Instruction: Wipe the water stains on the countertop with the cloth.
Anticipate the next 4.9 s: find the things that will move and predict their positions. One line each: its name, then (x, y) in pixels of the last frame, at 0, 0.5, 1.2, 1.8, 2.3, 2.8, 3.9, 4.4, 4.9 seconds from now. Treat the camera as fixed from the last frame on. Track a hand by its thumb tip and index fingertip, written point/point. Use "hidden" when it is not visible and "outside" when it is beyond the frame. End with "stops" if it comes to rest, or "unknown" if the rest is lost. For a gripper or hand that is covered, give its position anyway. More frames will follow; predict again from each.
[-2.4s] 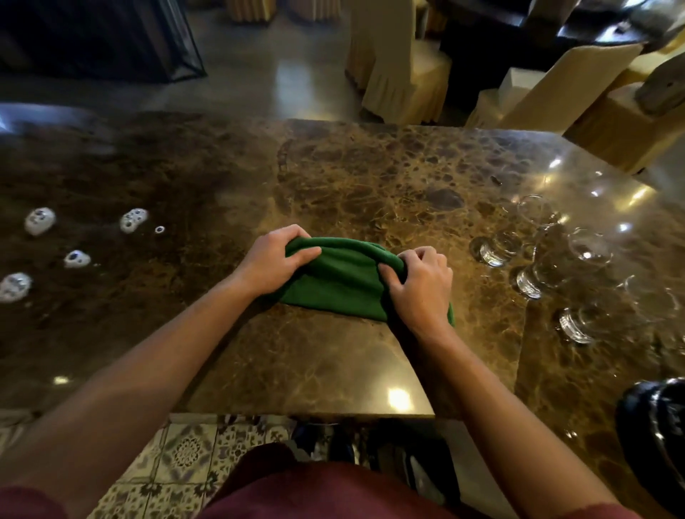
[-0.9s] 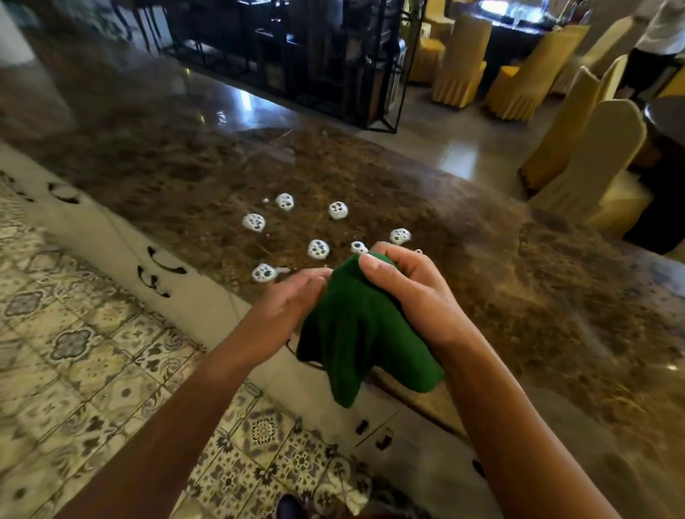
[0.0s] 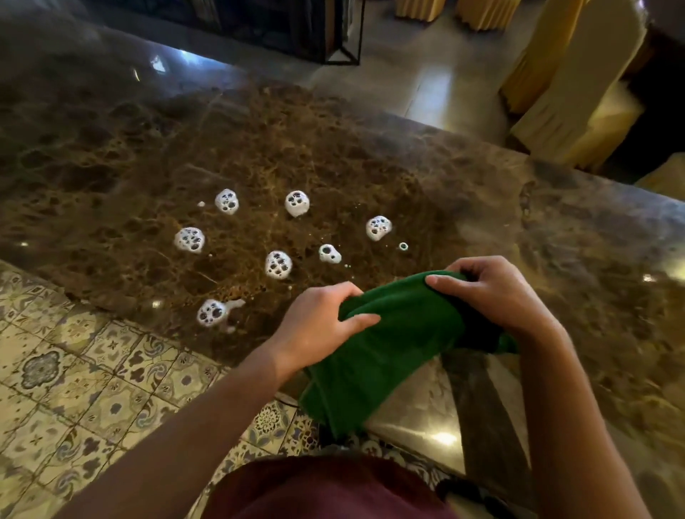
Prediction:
green cloth: (391, 340) (367, 307) (370, 272) (334, 217) (352, 214) (325, 262) (304, 247) (300, 187) (299, 245)
left hand: (377, 316)/(368, 303) (297, 232)/(287, 236) (259, 260)/(262, 209) (256, 260)/(262, 209) (258, 261)/(262, 208) (250, 266)/(260, 209) (183, 197)/(188, 172) (183, 195)/(186, 169) (183, 194)/(181, 168)
right hand: (427, 278)/(438, 287) (422, 225)/(443, 217) (365, 237)/(401, 229) (315, 202)/(327, 185) (331, 193)/(355, 174) (289, 264)/(312, 238) (270, 229)/(303, 207) (267, 188)/(286, 167) (273, 222)/(300, 202)

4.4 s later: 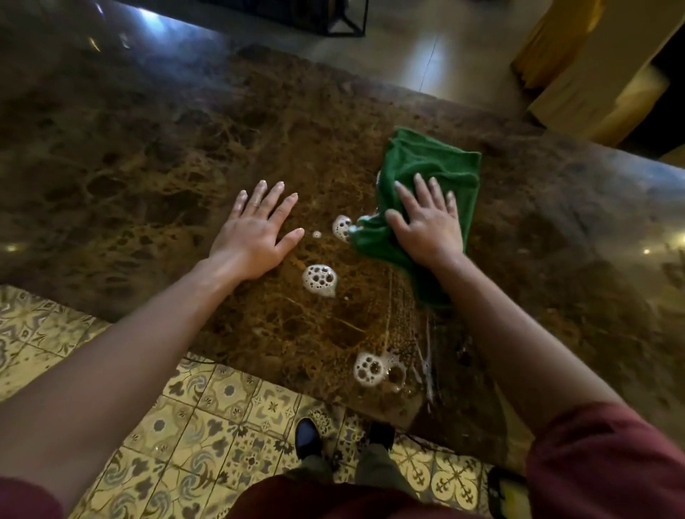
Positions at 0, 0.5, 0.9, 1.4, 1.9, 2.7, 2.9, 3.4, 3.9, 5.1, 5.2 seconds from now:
green cloth: (423, 209) (437, 278) (403, 182) (502, 319) (421, 257) (429, 318) (390, 310) (412, 257) (432, 221) (387, 274) (442, 273)
left hand: (298, 227)/(291, 192) (300, 226)/(283, 191) (297, 224)/(282, 190) (295, 224)/(279, 190) (291, 221)/(280, 191) (282, 223)/(280, 194) (279, 223)/(280, 196) (279, 221)/(279, 195) stops
right hand: (388, 212)/(399, 184) (409, 255)/(423, 226) (366, 182)/(378, 161) (472, 309)/(493, 283) (388, 242)/(410, 216) (353, 383)/(370, 325) (295, 351)/(329, 291) (356, 254)/(412, 227) (403, 196)/(441, 184) (379, 289)/(378, 259) (425, 257)/(435, 233)

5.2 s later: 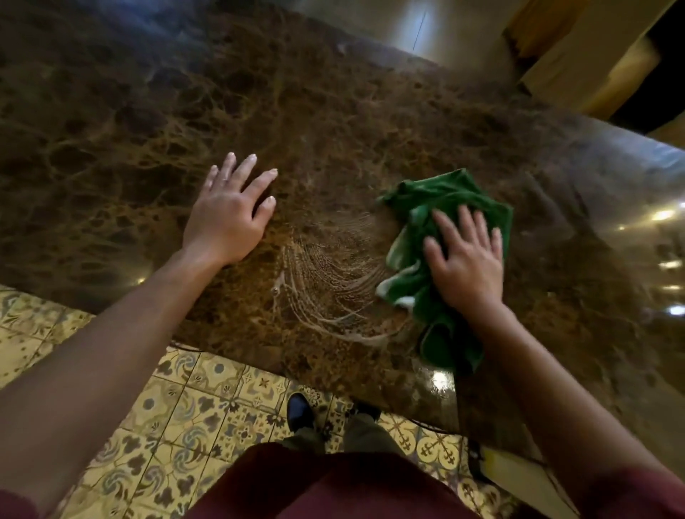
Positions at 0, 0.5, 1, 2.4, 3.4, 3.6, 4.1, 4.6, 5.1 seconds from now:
green cloth: (444, 257) (332, 213) (425, 185) (343, 267) (335, 273) (444, 294) (344, 297) (320, 295) (335, 290)
left hand: (271, 196)/(269, 169) (236, 185)/(229, 162) (257, 187)/(246, 157) (253, 188)/(243, 159) stops
right hand: (428, 240)/(438, 214) (300, 239)/(311, 205) (390, 176)/(413, 155) (329, 281)/(338, 236) (296, 293)/(319, 249) (428, 278)/(452, 246) (326, 317)/(340, 268) (283, 321)/(303, 269) (292, 316)/(316, 267)

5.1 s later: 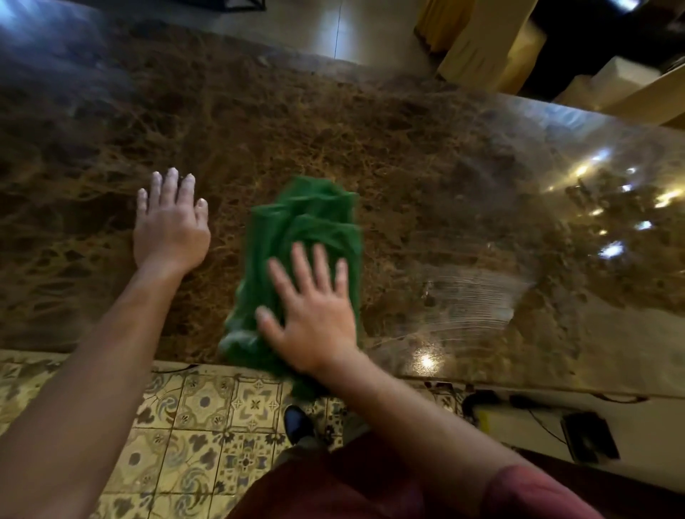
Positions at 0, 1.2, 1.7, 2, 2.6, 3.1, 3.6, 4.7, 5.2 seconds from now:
green cloth: (300, 278) (447, 297) (661, 211) (582, 300) (539, 308) (539, 230) (449, 287) (479, 178) (406, 283)
left hand: (199, 199)/(185, 175) (464, 209)/(475, 201) (608, 234)/(613, 217) (532, 358)/(532, 348) (382, 227)/(362, 206) (372, 207)/(356, 176) (371, 207)/(354, 175) (306, 195)/(288, 169) (303, 196)/(287, 169)
right hand: (264, 309)/(278, 261) (474, 242)/(474, 231) (630, 248)/(635, 226) (580, 374)/(566, 353) (524, 283)/(538, 255) (527, 209)/(534, 188) (426, 275)/(412, 240) (479, 169)/(467, 151) (398, 269)/(373, 252)

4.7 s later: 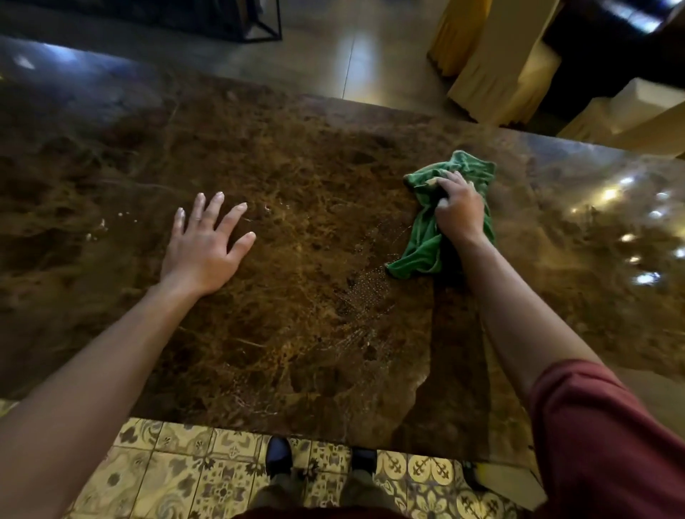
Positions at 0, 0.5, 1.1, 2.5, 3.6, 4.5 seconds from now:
green cloth: (447, 214) (349, 330) (443, 378) (338, 315) (410, 171) (249, 339)
left hand: (249, 233)/(239, 204) (248, 233)/(238, 204) (247, 234)/(238, 205) (347, 272)/(354, 263) (186, 226)/(176, 215) (123, 261)/(106, 234)
right hand: (445, 206)/(436, 185) (338, 315)/(316, 294) (423, 357)/(439, 319) (364, 294)/(385, 247) (395, 183)/(405, 179) (262, 383)/(254, 354)

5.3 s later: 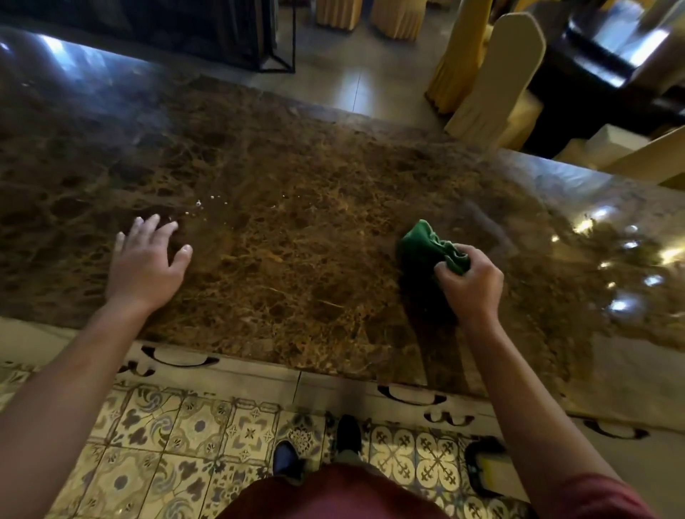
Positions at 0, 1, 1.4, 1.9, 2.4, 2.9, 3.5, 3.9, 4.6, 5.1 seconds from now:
green cloth: (431, 259) (230, 187) (136, 241) (251, 347) (383, 360) (516, 353) (659, 407) outside outside outside
left hand: (184, 246)/(170, 226) (74, 257)/(46, 238) (58, 252)/(34, 234) (144, 267)/(132, 242) (351, 302)/(363, 294) (504, 331)/(503, 309) outside outside outside outside
right hand: (440, 266)/(448, 248) (208, 200)/(216, 179) (150, 269)/(128, 252) (258, 367)/(247, 359) (401, 352)/(389, 335) (527, 328)/(510, 308) (660, 405)/(635, 391) outside outside outside

